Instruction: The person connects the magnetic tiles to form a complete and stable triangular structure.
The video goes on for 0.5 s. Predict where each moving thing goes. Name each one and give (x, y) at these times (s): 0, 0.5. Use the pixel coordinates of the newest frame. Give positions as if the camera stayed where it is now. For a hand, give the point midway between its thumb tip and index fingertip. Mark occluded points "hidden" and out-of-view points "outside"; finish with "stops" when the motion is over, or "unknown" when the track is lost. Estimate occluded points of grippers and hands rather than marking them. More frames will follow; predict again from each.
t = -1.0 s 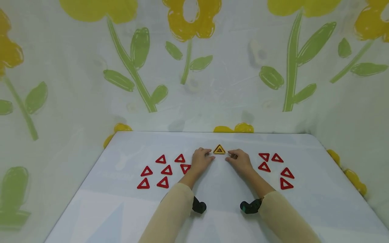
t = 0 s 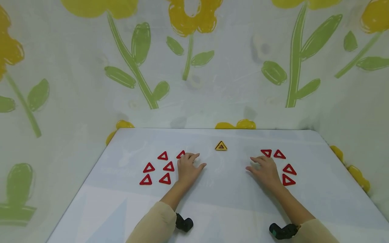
left hand: (201, 159) (188, 162)
right hand: (248, 164) (261, 163)

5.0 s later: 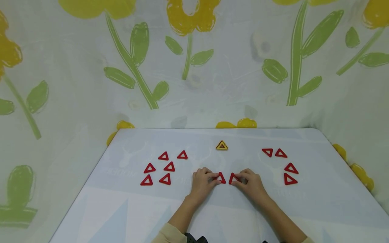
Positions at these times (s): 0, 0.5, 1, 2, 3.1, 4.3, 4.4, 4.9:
red triangular magnetic tile: (182, 155) (182, 155) (182, 155) (182, 155) (182, 155) (188, 157) (189, 157) (194, 159)
left hand: (219, 179) (221, 180) (221, 181) (209, 182) (183, 154) (188, 157) (190, 157) (195, 160)

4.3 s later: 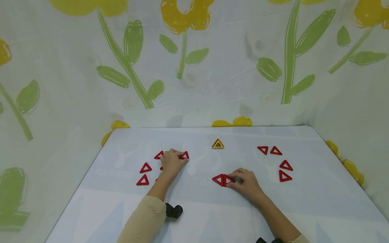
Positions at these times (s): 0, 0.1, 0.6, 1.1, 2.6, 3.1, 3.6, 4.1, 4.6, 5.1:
red triangular magnetic tile: (185, 156) (185, 156) (191, 158) (197, 161) (213, 170) (216, 173) stops
left hand: (185, 156) (186, 157) (191, 159) (196, 162) (212, 171) (214, 174) (211, 173) (204, 178) (191, 183) (168, 181)

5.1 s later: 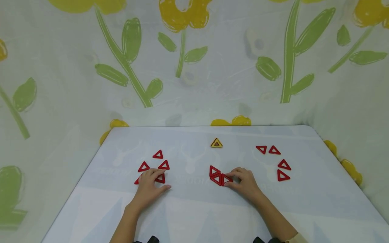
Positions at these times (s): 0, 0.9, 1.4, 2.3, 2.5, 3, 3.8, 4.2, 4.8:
red triangular magnetic tile: (160, 178) (165, 181) (173, 184) (185, 185) (187, 184) (196, 184) (208, 183) (211, 182) (212, 186)
left hand: (167, 180) (165, 182) (172, 185) (183, 186) (186, 185) (195, 186) (208, 184) (211, 183) (207, 172)

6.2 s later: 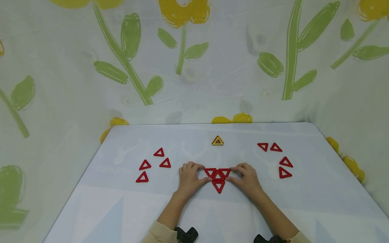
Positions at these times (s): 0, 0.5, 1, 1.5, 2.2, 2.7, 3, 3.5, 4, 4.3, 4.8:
red triangular magnetic tile: (210, 173) (210, 173) (211, 172) (211, 172) (215, 172) (216, 173) (215, 174) (215, 177) (215, 180) stops
red triangular magnetic tile: (219, 186) (219, 186) (219, 184) (219, 186) (219, 186) (219, 186) (219, 186) (222, 186) (225, 183) stops
left hand: (207, 174) (208, 174) (207, 174) (208, 173) (213, 176) (216, 177) (212, 173) (212, 176) (212, 180) stops
right hand: (227, 175) (227, 175) (227, 173) (226, 173) (223, 176) (222, 177) (220, 180) (219, 185) (224, 183) (225, 183) (227, 182)

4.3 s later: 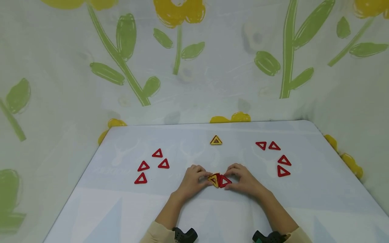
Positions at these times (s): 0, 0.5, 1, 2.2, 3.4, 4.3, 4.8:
red triangular magnetic tile: (216, 180) (216, 180) (215, 180) (216, 176) (215, 157) (217, 151) (216, 151)
red triangular magnetic tile: (216, 177) (216, 177) (215, 177) (214, 173) (214, 155) (215, 148) (215, 148)
red triangular magnetic tile: (214, 180) (215, 180) (214, 180) (216, 175) (215, 157) (217, 150) (216, 150)
red triangular magnetic tile: (225, 182) (225, 180) (223, 179) (218, 173) (217, 155) (219, 149) (218, 149)
left hand: (211, 181) (211, 181) (211, 181) (211, 177) (211, 158) stops
right hand: (223, 183) (225, 182) (224, 180) (218, 177) (217, 157) (219, 152) (221, 152)

